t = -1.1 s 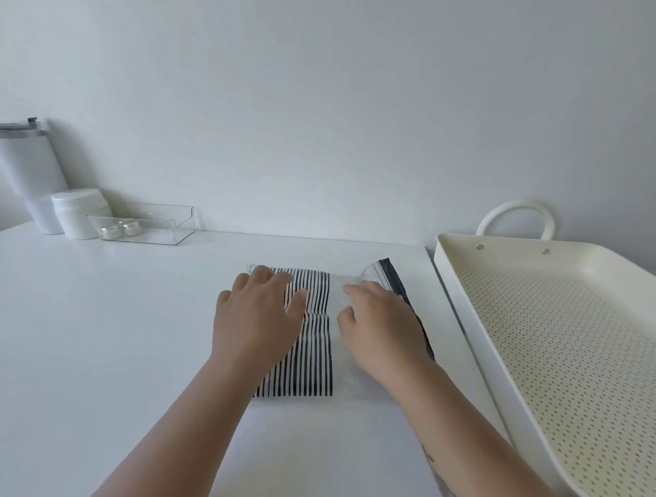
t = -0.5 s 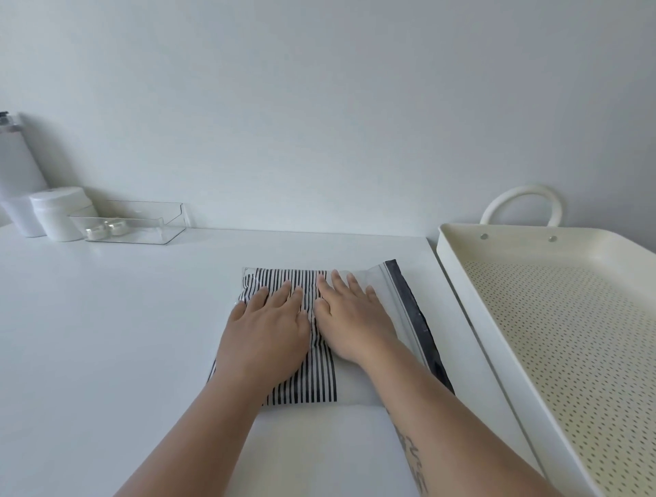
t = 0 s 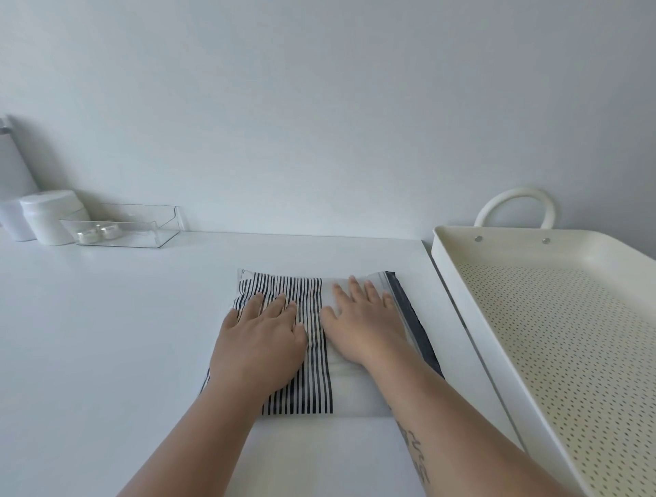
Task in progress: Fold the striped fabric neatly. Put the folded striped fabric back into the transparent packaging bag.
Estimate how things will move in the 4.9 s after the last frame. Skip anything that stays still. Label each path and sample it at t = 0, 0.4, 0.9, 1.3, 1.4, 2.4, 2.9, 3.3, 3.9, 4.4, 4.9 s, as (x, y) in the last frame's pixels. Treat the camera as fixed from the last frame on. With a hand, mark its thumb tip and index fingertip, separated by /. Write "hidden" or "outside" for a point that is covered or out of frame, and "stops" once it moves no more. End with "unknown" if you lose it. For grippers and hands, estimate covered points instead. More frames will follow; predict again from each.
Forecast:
striped transparent zip bag: (321, 340) (321, 341) (322, 338) (323, 336) (323, 337) (323, 344) (324, 343) (328, 350) (325, 353) (327, 348) (327, 368)
left hand: (296, 318)/(294, 294) (286, 303)/(291, 289) (287, 323)/(286, 295) (292, 325)/(286, 297) (292, 324)/(288, 297) (291, 321)/(290, 295) (296, 320)/(294, 295) (303, 315)/(305, 295) (303, 341)/(287, 311) (334, 373)/(320, 341) (344, 470)/(330, 402)
right hand: (328, 304)/(335, 277) (307, 294)/(300, 266) (347, 297)/(359, 271) (310, 348)/(315, 312) (317, 348)/(332, 309) (327, 296)/(337, 272) (330, 319)/(337, 289) (358, 343)/(374, 305) (347, 349)/(351, 312) (359, 363)/(358, 325) (361, 455)/(354, 414)

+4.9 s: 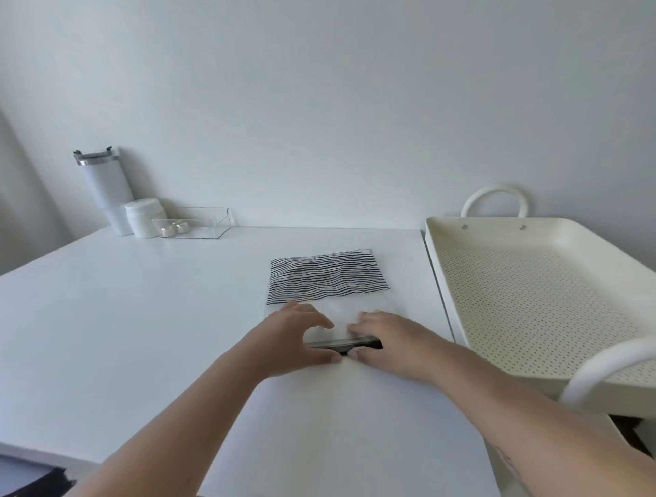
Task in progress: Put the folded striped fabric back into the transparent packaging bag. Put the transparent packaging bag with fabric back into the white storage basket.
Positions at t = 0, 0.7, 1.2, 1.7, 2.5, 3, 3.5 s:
striped transparent zip bag: (332, 302) (341, 265) (337, 201) (457, 123) (551, 253) (558, 298) (533, 296)
left hand: (339, 355)/(335, 326) (313, 268)/(311, 277) (312, 140)/(310, 148) (442, 48)/(443, 56) (541, 226)/(541, 232) (590, 332)/(546, 336) (540, 324)/(513, 296)
right hand: (351, 350)/(350, 335) (372, 278)/(375, 285) (377, 148)/(363, 154) (503, 53)/(498, 57) (590, 238)/(596, 237) (602, 341)/(591, 335) (559, 324)/(552, 302)

